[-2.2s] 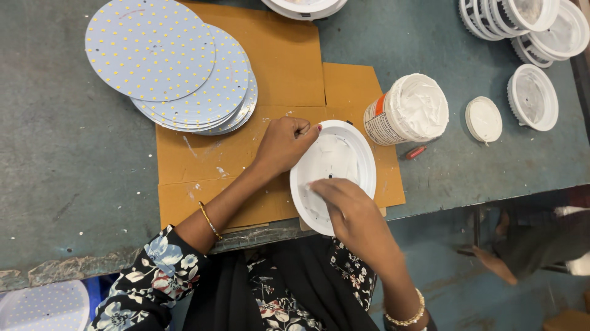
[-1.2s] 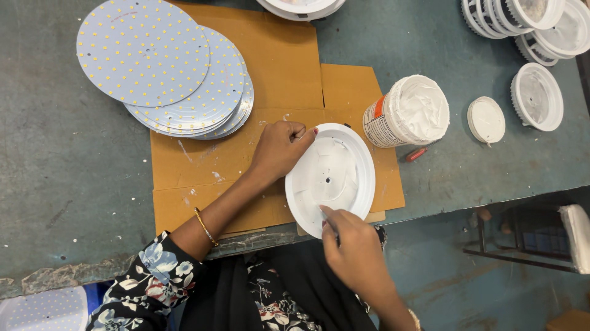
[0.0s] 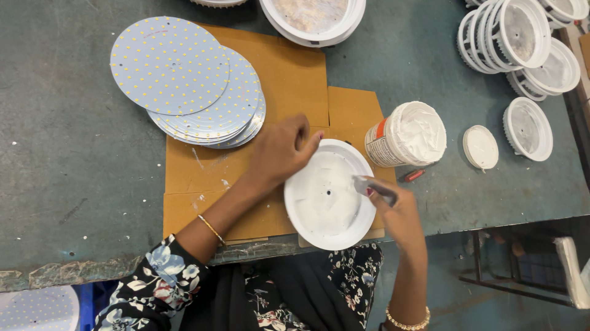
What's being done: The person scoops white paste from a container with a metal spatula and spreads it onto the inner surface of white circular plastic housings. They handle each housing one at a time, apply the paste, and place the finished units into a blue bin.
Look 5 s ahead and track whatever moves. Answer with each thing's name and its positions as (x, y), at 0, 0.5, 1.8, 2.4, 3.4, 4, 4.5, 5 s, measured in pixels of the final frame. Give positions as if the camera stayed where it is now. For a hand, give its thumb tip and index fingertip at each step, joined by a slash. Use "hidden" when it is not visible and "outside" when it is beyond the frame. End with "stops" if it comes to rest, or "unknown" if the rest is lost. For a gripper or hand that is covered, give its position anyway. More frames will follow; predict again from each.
metal spatula: (372, 188) (377, 195) (414, 123) (429, 123) (320, 167) (332, 179) (319, 177) (330, 182)
round LED board with metal back: (170, 65) (177, 58) (306, 106) (333, 141) (328, 142) (328, 147) stops
left hand: (318, 137)/(301, 137) (225, 48)/outside (278, 75)/(306, 63) (300, 99)/(348, 105) (289, 112)/(326, 116) (286, 109)/(329, 116) (291, 115)/(328, 115) (292, 112)/(335, 118)
right hand: (369, 193)/(362, 182) (385, 197)/(377, 188) (407, 127)/(422, 112) (422, 124)/(436, 118) (328, 183)/(329, 146) (322, 197)/(343, 151) (352, 184)/(353, 144) (349, 189)/(347, 164)

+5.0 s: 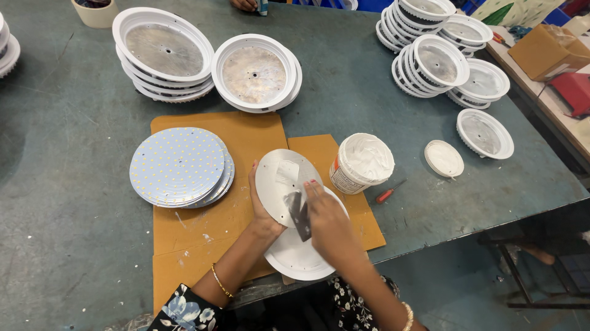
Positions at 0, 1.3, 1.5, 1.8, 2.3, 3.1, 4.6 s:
metal spatula: (300, 214) (340, 192) (346, 194) (354, 193) (374, 157) (370, 143) (407, 140)
round LED board with metal back: (289, 188) (307, 191) (310, 195) (312, 198) (302, 186) (297, 183) (294, 183)
left hand: (253, 164)/(291, 160) (271, 162)/(311, 162) (276, 165)/(313, 167) (278, 167)/(310, 168) (266, 160)/(303, 158) (259, 158)/(297, 156) (259, 156)/(294, 155)
right hand: (318, 216)/(310, 195) (339, 193)/(343, 186) (345, 197)/(349, 190) (353, 197)/(357, 187) (373, 163)/(377, 156) (370, 148)/(367, 136) (405, 140)/(408, 133)

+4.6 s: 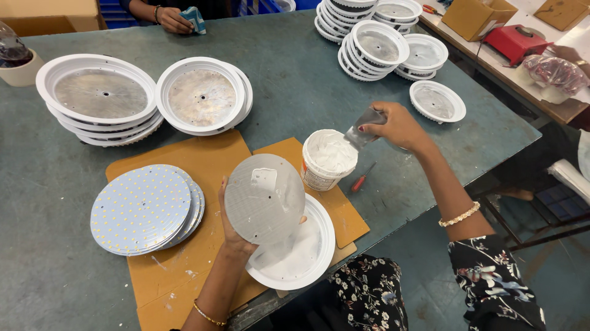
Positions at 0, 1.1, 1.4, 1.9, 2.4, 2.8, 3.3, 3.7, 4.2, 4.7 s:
metal spatula: (365, 129) (346, 141) (331, 150) (288, 191) (290, 189) (287, 192) (288, 183) (275, 235) (300, 199) (309, 216)
round LED board with metal back: (265, 200) (269, 200) (271, 202) (269, 203) (272, 204) (278, 204) stops
left hand: (222, 182)/(259, 172) (226, 182)/(268, 171) (230, 183)/(271, 172) (228, 189)/(266, 175) (236, 192)/(275, 183) (251, 193)/(285, 189) (254, 195)/(284, 188) (242, 196)/(272, 186) (239, 186)/(277, 178) (235, 192)/(271, 179)
right hand: (363, 130)/(364, 122) (346, 141)/(348, 134) (334, 149)/(332, 143) (288, 198)/(284, 174) (297, 203)/(285, 183) (294, 201)/(280, 185) (291, 188)/(282, 173) (281, 234)/(267, 219) (308, 201)/(290, 190) (320, 222)/(305, 206)

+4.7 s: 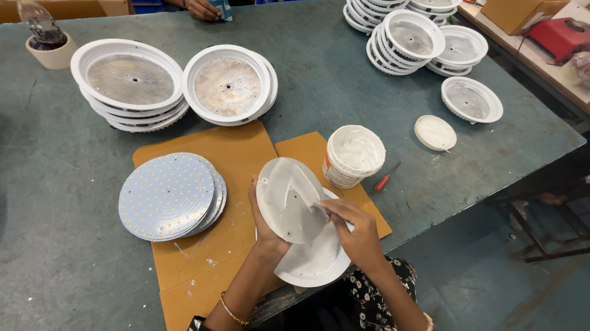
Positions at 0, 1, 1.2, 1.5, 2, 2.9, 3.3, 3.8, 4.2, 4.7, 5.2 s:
metal spatula: (324, 211) (295, 180) (286, 218) (323, 207) (308, 216) (314, 200) (309, 196) (305, 166) (278, 234) (379, 206) (385, 210)
round LED board with metal back: (291, 200) (288, 195) (285, 195) (281, 191) (283, 191) (284, 195) (284, 197) (290, 198) (287, 199) (320, 224) (313, 235)
left hand: (252, 182)/(288, 171) (255, 188)/(285, 175) (246, 188)/(278, 173) (245, 189)/(275, 172) (274, 207)/(275, 155) (245, 180)/(279, 168) (243, 179)/(280, 167) (254, 186)/(290, 173) (247, 189)/(277, 175) (339, 261)/(334, 209) (291, 250)/(271, 231)
right hand: (335, 217)/(321, 200) (303, 191)/(291, 177) (301, 226)/(283, 209) (318, 215)/(312, 202) (300, 218)/(300, 215) (327, 207)/(307, 195) (321, 203)/(302, 186) (303, 174)/(296, 161) (297, 255)/(282, 226) (384, 209)/(382, 199) (390, 212)/(386, 203)

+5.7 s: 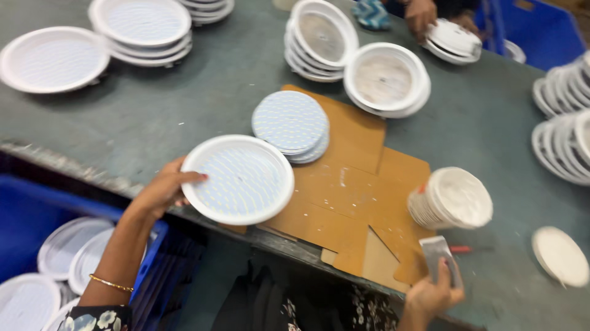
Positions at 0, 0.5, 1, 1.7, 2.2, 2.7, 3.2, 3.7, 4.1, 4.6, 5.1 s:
metal spatula: (440, 260) (439, 257) (435, 257) (427, 255) (501, 250) (454, 197) (470, 182) (454, 198) (478, 183) (497, 185) (389, 189)
white round plastic housing: (238, 179) (107, 108) (151, 110) stops
round LED board with metal back: (239, 179) (106, 110) (153, 110) stops
white round plastic housing: (384, 77) (384, 77) (381, 72) (376, 68) (339, 196) (341, 198) (341, 198) (341, 199) (340, 200) (346, 196) (347, 200)
left hand: (204, 178)/(207, 166) (95, 129)/(80, 127) (338, 79)/(326, 69) (368, 50)/(358, 50) (337, 162)/(332, 161) (335, 162)/(327, 163) (335, 161)/(326, 162) (333, 163)/(325, 163) (333, 163)/(325, 164) (334, 159)/(323, 163) (334, 155)/(325, 167)
right hand: (443, 262)/(447, 257) (442, 256)/(441, 248) (438, 260)/(441, 255) (432, 257)/(430, 249) (501, 259)/(511, 248) (455, 208)/(438, 200) (465, 191)/(457, 183) (458, 205)/(449, 197) (478, 186)/(470, 177) (495, 188)/(497, 178) (390, 202)/(392, 180)

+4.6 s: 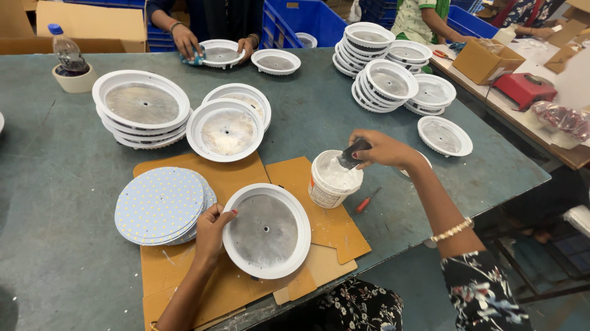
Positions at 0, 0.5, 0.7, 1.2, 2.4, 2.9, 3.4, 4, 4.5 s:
metal spatula: (353, 154) (292, 205) (276, 215) (291, 229) (287, 263) (309, 233) (311, 271) (318, 231) (315, 230)
white round plastic housing: (266, 231) (268, 233) (268, 233) (272, 230) (292, 237) (293, 234) (300, 240) (297, 238) (296, 236)
left hand: (234, 212)/(226, 221) (232, 209)/(231, 224) (232, 210)/(230, 225) (239, 207)/(233, 224) (273, 208)/(265, 223) (276, 202)/(268, 219) (286, 223)/(281, 236) (276, 221)/(271, 238) (274, 223)/(271, 232)
right hand: (353, 156)/(350, 149) (300, 214)/(289, 196) (283, 237)/(271, 214) (303, 240)/(295, 226) (295, 268)/(277, 252) (321, 247)/(307, 229) (309, 273)/(303, 263) (317, 233)/(312, 221) (315, 236)/(308, 225)

